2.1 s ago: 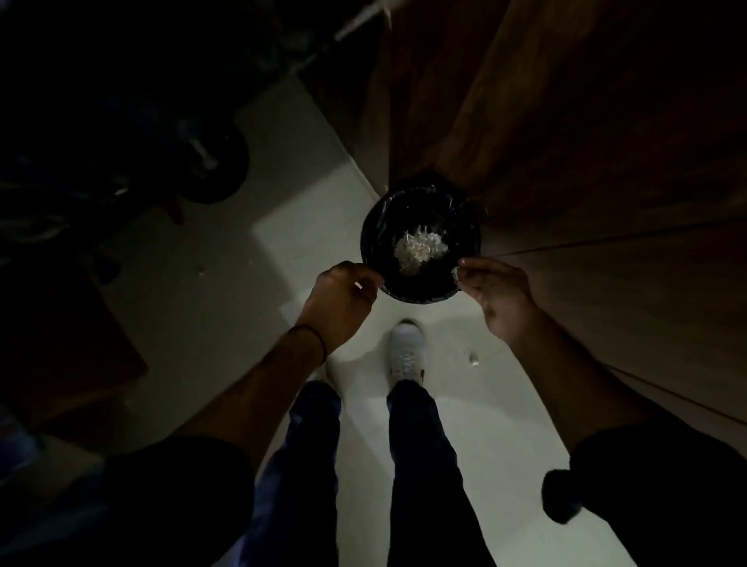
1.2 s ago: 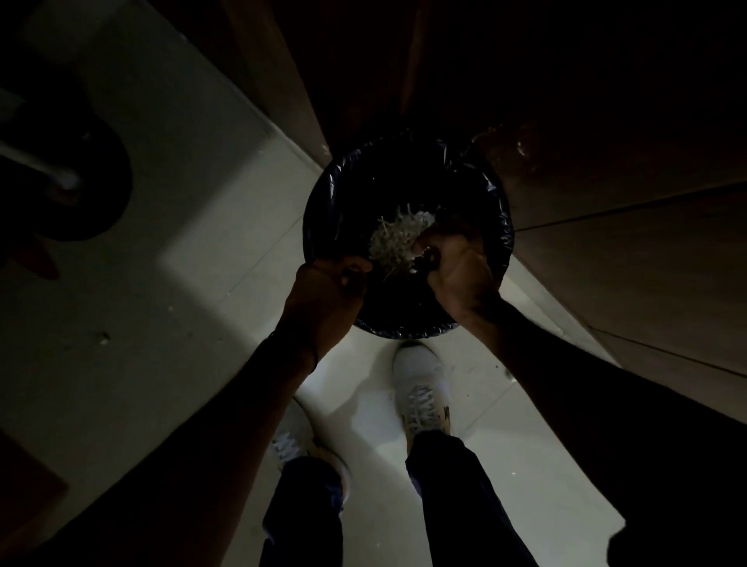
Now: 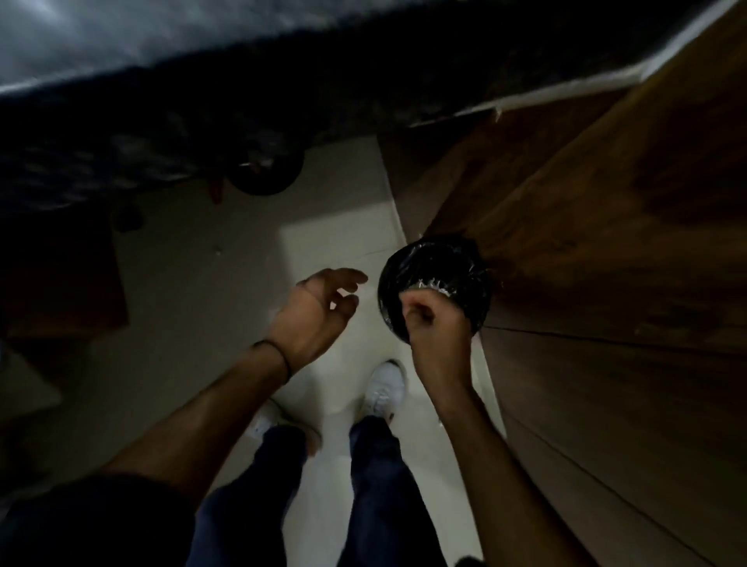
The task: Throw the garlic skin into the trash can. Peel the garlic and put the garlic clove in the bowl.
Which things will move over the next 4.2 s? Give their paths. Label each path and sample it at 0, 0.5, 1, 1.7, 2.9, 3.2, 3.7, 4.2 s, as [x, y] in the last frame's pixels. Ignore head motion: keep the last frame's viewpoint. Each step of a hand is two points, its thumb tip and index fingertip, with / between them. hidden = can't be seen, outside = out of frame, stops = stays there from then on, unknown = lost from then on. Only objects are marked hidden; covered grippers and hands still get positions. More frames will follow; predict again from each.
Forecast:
left hand: [351, 296]/[365, 279] outside unknown
right hand: [411, 308]/[399, 298] outside unknown

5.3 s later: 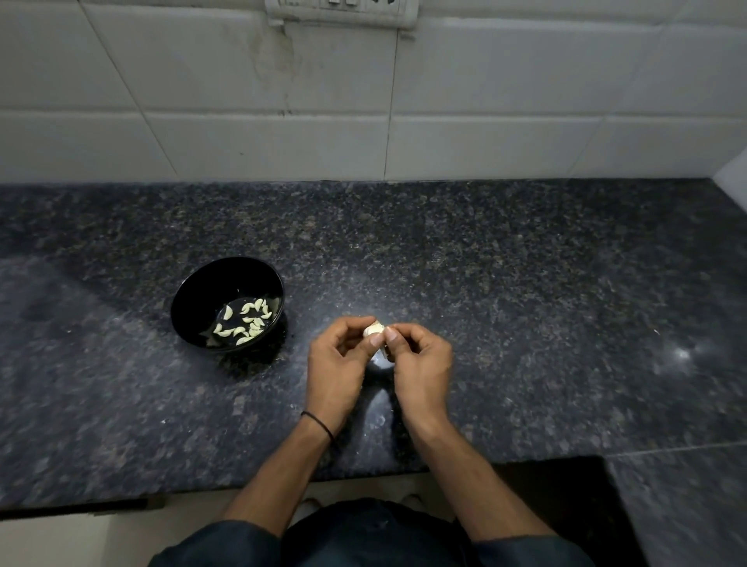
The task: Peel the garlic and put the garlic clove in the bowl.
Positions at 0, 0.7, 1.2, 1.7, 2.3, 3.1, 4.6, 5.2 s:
garlic bulb with stem: [375, 331] [374, 338] [374, 345] [353, 316] stops
left hand: [380, 337]/[376, 324] [376, 344]/[376, 331] [371, 349]/[379, 340] [355, 322]/[358, 309] [329, 320]/[340, 300] [374, 345]/[385, 335] [375, 340]/[382, 331] [378, 342]/[388, 333]
right hand: [390, 332]/[382, 332] [387, 336]/[384, 346] [395, 335]/[388, 347] [401, 327]/[394, 329] [394, 331]/[390, 325] [388, 342]/[379, 343] [392, 337]/[383, 346] [394, 336]/[387, 348]

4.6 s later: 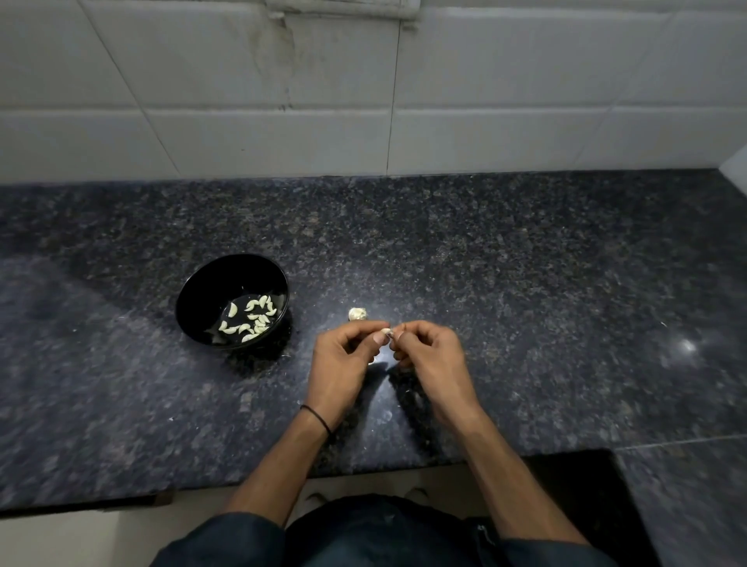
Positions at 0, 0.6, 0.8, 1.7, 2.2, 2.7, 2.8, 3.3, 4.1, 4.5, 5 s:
left hand: [381, 335]/[388, 326] [384, 337]/[395, 328] [384, 335]/[394, 326] [380, 339]/[388, 326] [385, 337]/[389, 347] [385, 329]/[382, 344] [388, 331]/[390, 342] [382, 330]/[386, 340] [379, 335]/[377, 348] [379, 339]/[386, 351] [376, 335]/[378, 348]
right hand: [399, 333]/[389, 342] [400, 331]/[394, 343] [401, 331]/[395, 345] [389, 326]/[389, 337] [400, 322]/[399, 337] [398, 318]/[401, 332] [402, 315]/[402, 330] [395, 329]/[389, 327] [399, 334]/[393, 346] [399, 334]/[391, 340] [399, 329]/[392, 339]

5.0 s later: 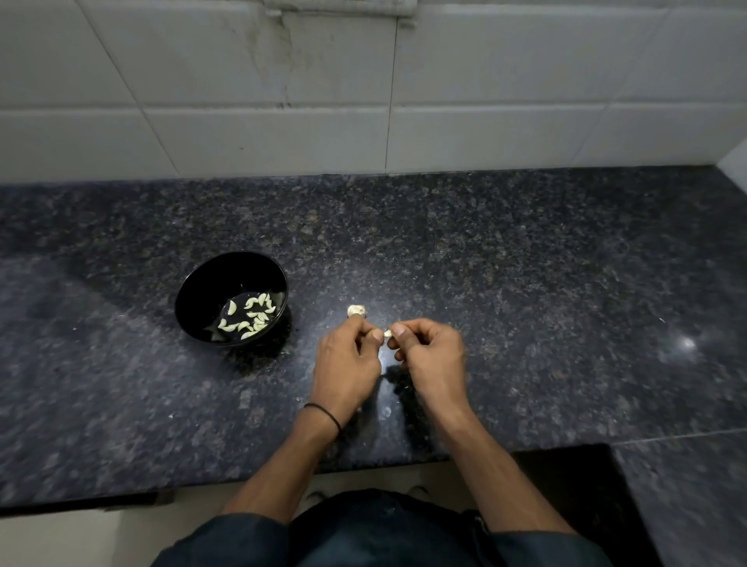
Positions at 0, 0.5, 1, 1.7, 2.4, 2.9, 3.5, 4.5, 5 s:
left hand: [375, 331]/[377, 344] [376, 338]/[380, 347] [374, 340]/[394, 338] [385, 331]/[396, 331] [381, 333]/[388, 344] [386, 331]/[389, 342] [388, 339]/[391, 348] [379, 331]/[389, 337] [375, 324]/[376, 330]
right hand: [398, 325]/[391, 336] [405, 322]/[398, 329] [412, 329]/[406, 327] [411, 328]/[403, 340] [401, 327]/[396, 333] [405, 325]/[399, 329] [405, 332]/[400, 333] [404, 323]/[400, 328] [401, 321]/[398, 327]

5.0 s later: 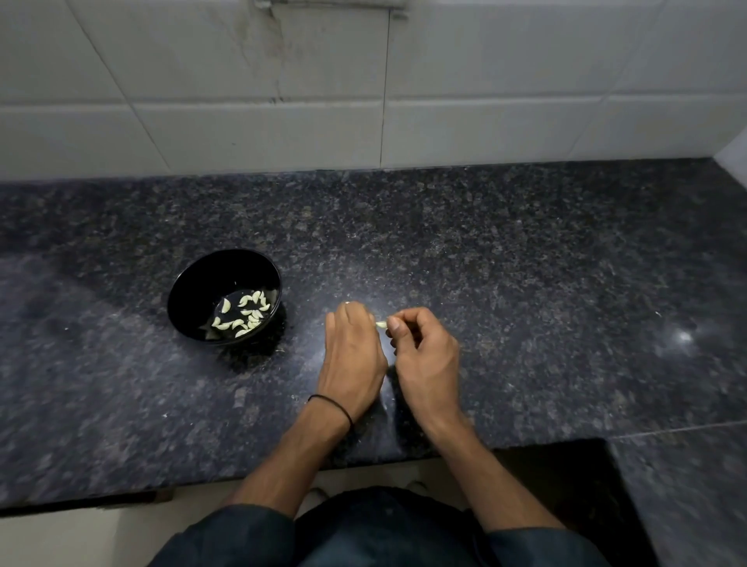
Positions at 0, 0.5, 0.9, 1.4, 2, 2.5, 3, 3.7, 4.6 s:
left hand: [369, 321]/[370, 327] [369, 310]/[369, 324] [376, 319]/[385, 337] [386, 321]/[388, 319] [374, 321]/[380, 323] [381, 326]/[387, 325] [377, 329]/[389, 321] [380, 334]/[387, 325] [336, 345]/[336, 343]
right hand: [396, 318]/[393, 324] [387, 322]/[386, 323] [399, 321]/[398, 317] [398, 321]/[397, 311] [389, 321]/[380, 330] [392, 324]/[388, 333] [398, 323]/[393, 327] [398, 328]/[392, 335] [399, 342]/[390, 337]

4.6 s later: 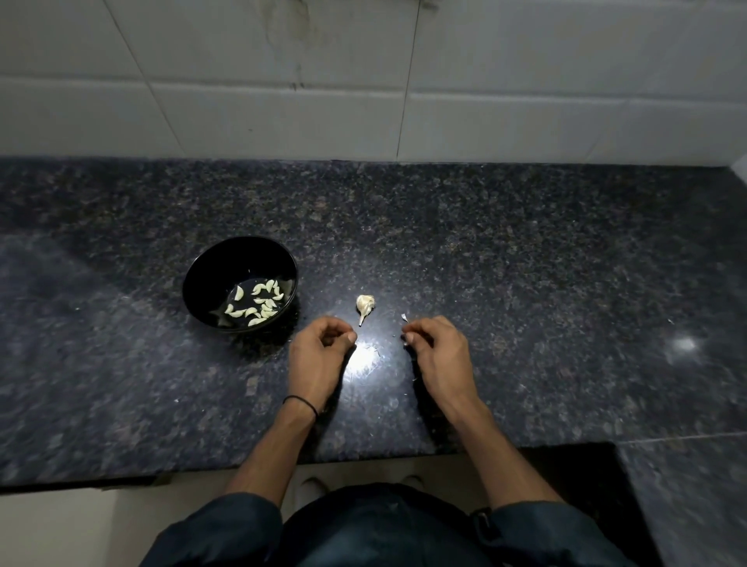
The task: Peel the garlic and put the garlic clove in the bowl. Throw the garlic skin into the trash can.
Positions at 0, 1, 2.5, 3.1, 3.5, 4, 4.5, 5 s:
pinch of papery garlic skin: [405, 318] hidden hidden [466, 400] outside outside outside outside
left hand: [350, 338]/[350, 336] [334, 342]/[342, 336] [358, 395]/[366, 379] [400, 378]/[412, 378] [475, 521]/[492, 532] outside outside outside
right hand: [413, 337]/[405, 333] [403, 377]/[390, 371] [424, 393]/[412, 388] [469, 400]/[475, 385] outside outside outside outside

